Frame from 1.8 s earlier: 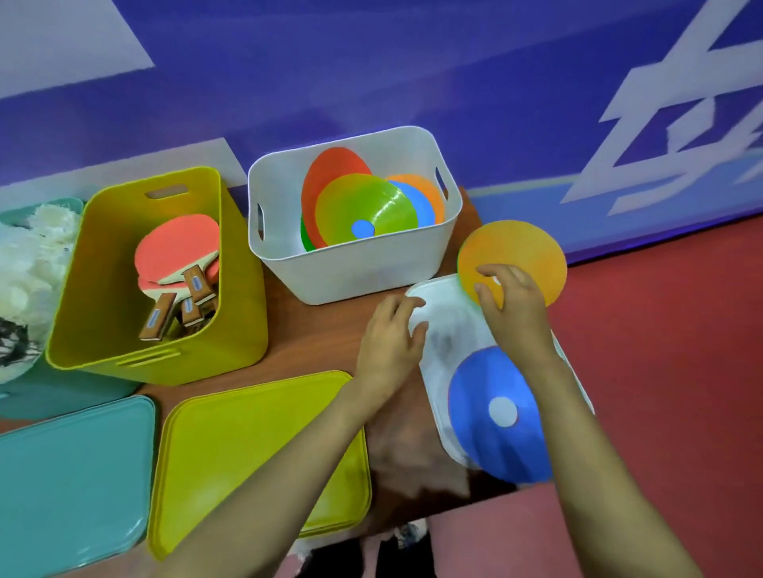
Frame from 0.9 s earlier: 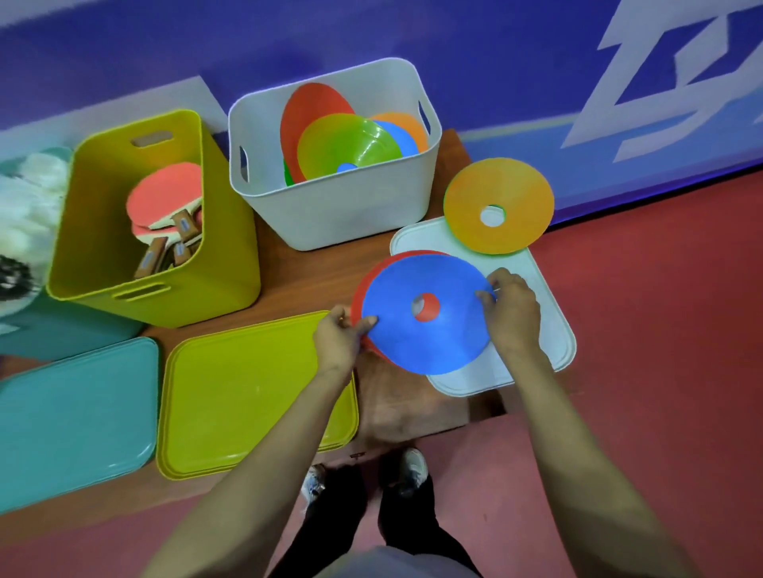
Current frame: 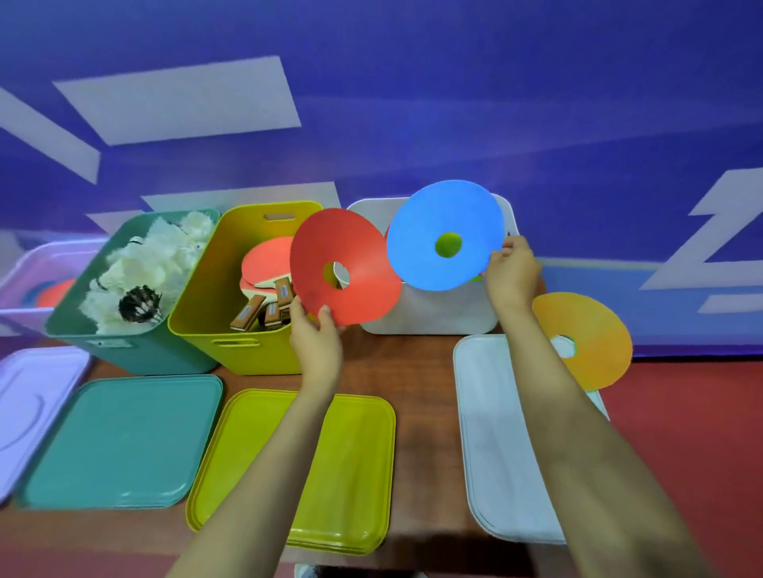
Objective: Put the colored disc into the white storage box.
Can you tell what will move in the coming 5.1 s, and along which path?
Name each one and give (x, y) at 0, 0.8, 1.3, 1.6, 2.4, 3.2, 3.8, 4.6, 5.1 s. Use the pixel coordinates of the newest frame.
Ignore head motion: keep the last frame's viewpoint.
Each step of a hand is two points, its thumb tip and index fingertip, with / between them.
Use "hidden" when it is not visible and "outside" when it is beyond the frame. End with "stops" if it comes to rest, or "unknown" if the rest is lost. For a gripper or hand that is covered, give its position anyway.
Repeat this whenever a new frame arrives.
blue disc cone: (446, 236) (493, 270) (493, 270) (493, 270) (493, 270) hidden hidden hidden hidden
red disc cone: (343, 268) (440, 251) (449, 260) (449, 260) (449, 260) hidden hidden hidden hidden
orange disc cone: (581, 341) (581, 341) (571, 336) (569, 336) (520, 366) (425, 290) (421, 249) (467, 244) (467, 244)
green disc cone: hidden hidden hidden (544, 387) hidden (359, 305) (345, 221) (442, 254) (463, 259)
white box lid: (519, 429) (519, 429) (519, 429) (519, 429) (519, 429) (519, 429) (519, 429) (519, 429) (535, 428)
left hand: (325, 304)/(308, 288) (422, 245)/(397, 232) (527, 366)/(507, 344) (533, 374)/(524, 345) (467, 387)/(469, 376) (331, 336)/(334, 327) (317, 254)/(310, 234) (404, 264)/(400, 241) (476, 399)/(450, 388)
right hand: (503, 255)/(498, 245) (525, 268)/(525, 254) (596, 362)/(626, 340) (587, 381)/(603, 362) (545, 412)/(570, 384) (489, 318)/(490, 320) (472, 256)/(491, 234) (476, 255)/(476, 241) (562, 363)/(570, 339)

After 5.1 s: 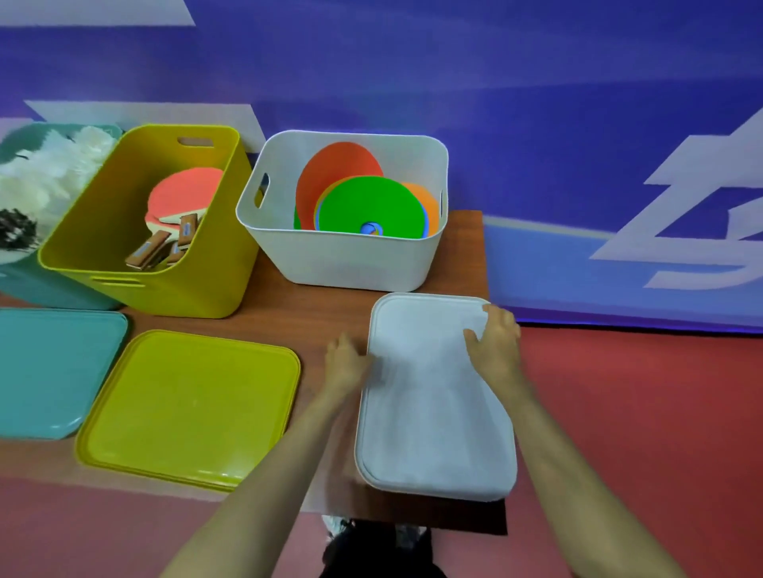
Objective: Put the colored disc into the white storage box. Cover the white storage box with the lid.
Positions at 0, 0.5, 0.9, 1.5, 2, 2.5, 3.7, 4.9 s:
white box lid: (434, 391) (437, 392) (424, 393) (399, 356) (401, 317) (436, 329) (325, 266) (342, 176)
left hand: (379, 359)/(359, 345) (361, 394)/(358, 387) (345, 402)/(352, 394) (333, 385)/(335, 386) (309, 242)/(308, 213) (323, 282)/(340, 288) (114, 276)/(144, 261) (268, 185)/(249, 158)
right hand: (470, 330)/(485, 307) (485, 384)/(505, 365) (486, 383)/(492, 361) (454, 314)/(445, 296) (414, 260)/(397, 244) (452, 264)/(449, 262) (485, 176)/(472, 181) (416, 206)/(441, 201)

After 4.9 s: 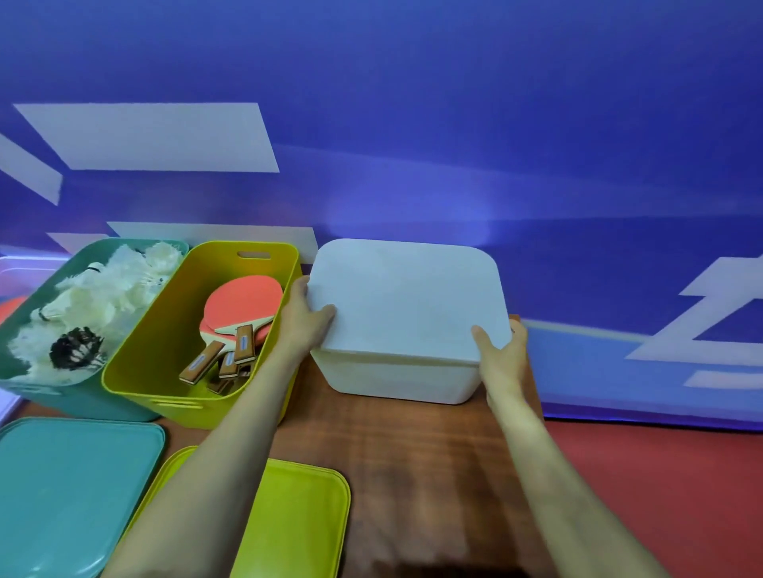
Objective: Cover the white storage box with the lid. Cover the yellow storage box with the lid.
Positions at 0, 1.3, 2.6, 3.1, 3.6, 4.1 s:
yellow box lid: (256, 524) (256, 524) (256, 524) (245, 542) (248, 540) (252, 552)
left hand: (335, 307)/(315, 279) (373, 278)/(352, 260) (267, 447)/(273, 436) (159, 503)/(155, 475) (210, 537)/(198, 485) (221, 521)/(206, 487)
right hand: (477, 328)/(500, 321) (441, 275)/(460, 255) (337, 432)/(330, 415) (295, 491)/(317, 466) (270, 484)/(282, 462) (295, 471)/(287, 471)

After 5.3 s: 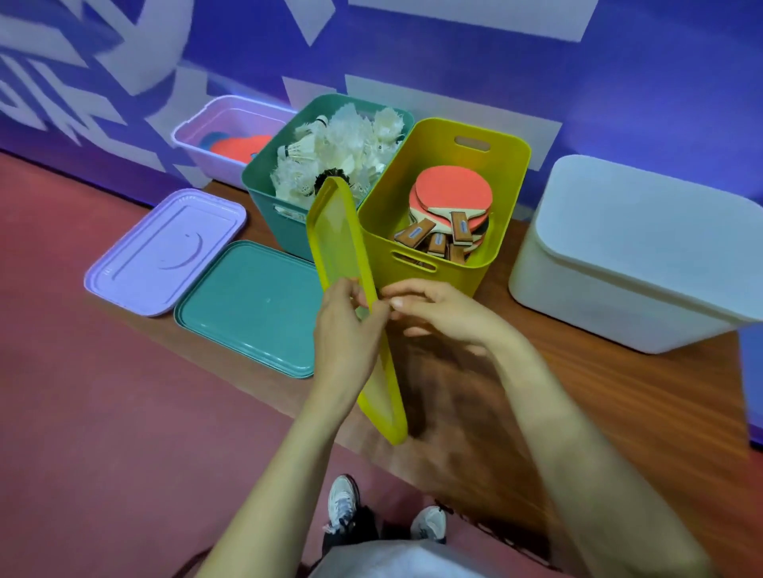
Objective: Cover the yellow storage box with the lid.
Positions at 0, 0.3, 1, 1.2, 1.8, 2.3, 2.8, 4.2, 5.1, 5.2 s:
yellow box lid: (355, 304) (347, 302) (293, 315) (273, 300) (402, 216) (458, 195) (449, 201) (444, 210) stops
left hand: (383, 303)/(366, 306) (364, 311)/(342, 311) (195, 306)/(179, 252) (151, 289)/(154, 240) (308, 190)/(310, 165) (417, 151)/(411, 137) (407, 157)/(400, 140) (395, 157)/(401, 150) (414, 163)/(416, 153) (420, 168)/(420, 158)
right hand: (390, 302)/(379, 292) (360, 276)/(355, 268) (318, 298)/(334, 281) (305, 287)/(319, 266) (438, 214)/(465, 194) (489, 193)/(529, 181) (471, 195)/(510, 185) (502, 201)/(518, 185) stops

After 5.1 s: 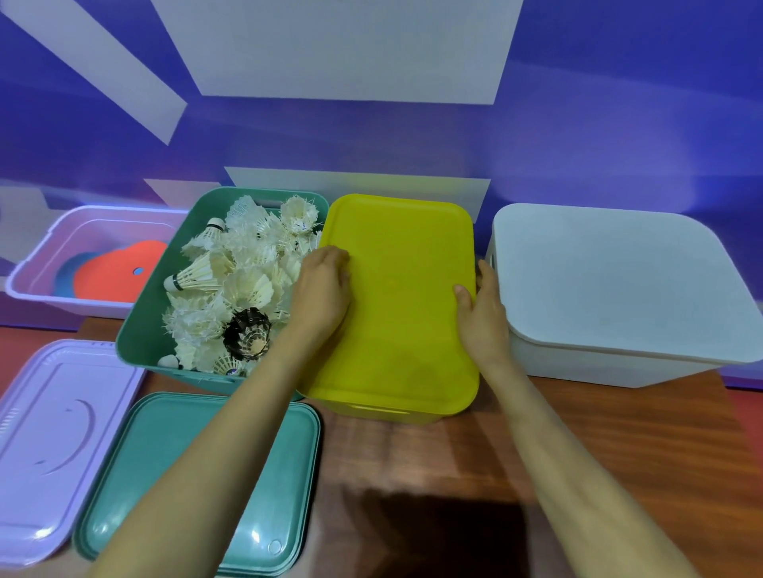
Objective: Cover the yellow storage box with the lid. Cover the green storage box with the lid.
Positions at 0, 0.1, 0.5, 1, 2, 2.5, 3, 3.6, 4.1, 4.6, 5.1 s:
yellow box lid: (393, 300) (395, 300) (406, 310) (405, 306) (409, 292) stops
teal green box lid: (200, 479) (200, 479) (200, 479) (200, 479) (200, 479) (200, 479) (237, 461) (227, 463) (202, 440) (163, 358) (229, 305)
left hand: (343, 266)/(340, 249) (351, 271)/(347, 253) (373, 286)/(370, 261) (375, 283)/(369, 253) (299, 316)/(303, 293) (110, 426)/(112, 400) (109, 513)/(121, 479) (79, 504)/(94, 485) (10, 446)/(52, 429) (82, 429)/(84, 392) (84, 351)/(81, 314)
right hand: (459, 283)/(475, 262) (462, 284)/(469, 263) (477, 294)/(489, 271) (415, 266)/(431, 234) (353, 304)/(351, 284) (161, 451)/(167, 424) (170, 546)/(204, 475) outside/(150, 570) (133, 491)/(122, 464) (135, 423)/(120, 389) (256, 324)/(276, 286)

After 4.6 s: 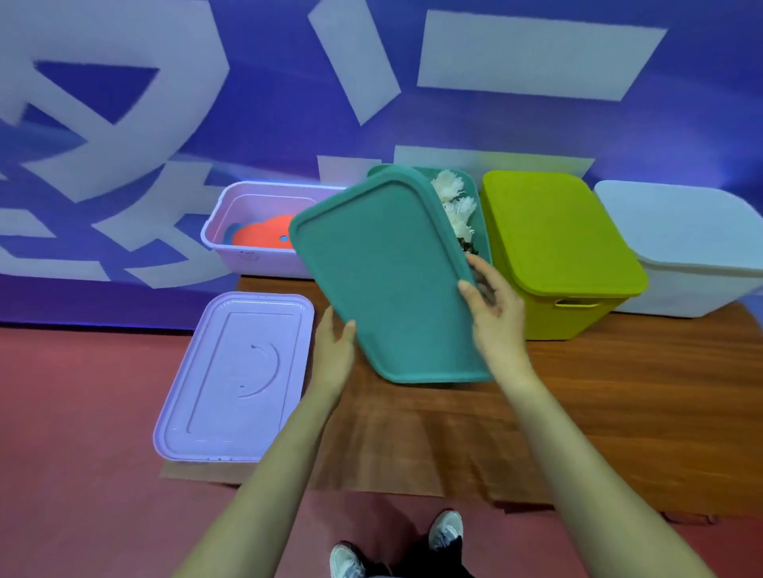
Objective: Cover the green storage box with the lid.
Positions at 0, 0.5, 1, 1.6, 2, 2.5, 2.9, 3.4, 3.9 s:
teal green box lid: (391, 277) (435, 237) (434, 217) (424, 224) (427, 232) (425, 225) (424, 225) stops
left hand: (351, 322)/(338, 300) (368, 256)/(359, 231) (386, 229)/(372, 211) (373, 235)/(365, 218) (373, 244)/(364, 223) (375, 236)/(366, 222) (371, 233)/(366, 218) (369, 237)/(366, 210) (376, 211)/(365, 202)
right hand: (462, 283)/(464, 253) (495, 236)/(501, 212) (473, 211)/(486, 193) (460, 217)/(479, 199) (467, 232)/(487, 211) (475, 219)/(484, 200) (481, 223)/(481, 206) (461, 218)/(475, 207) (440, 205)/(452, 191)

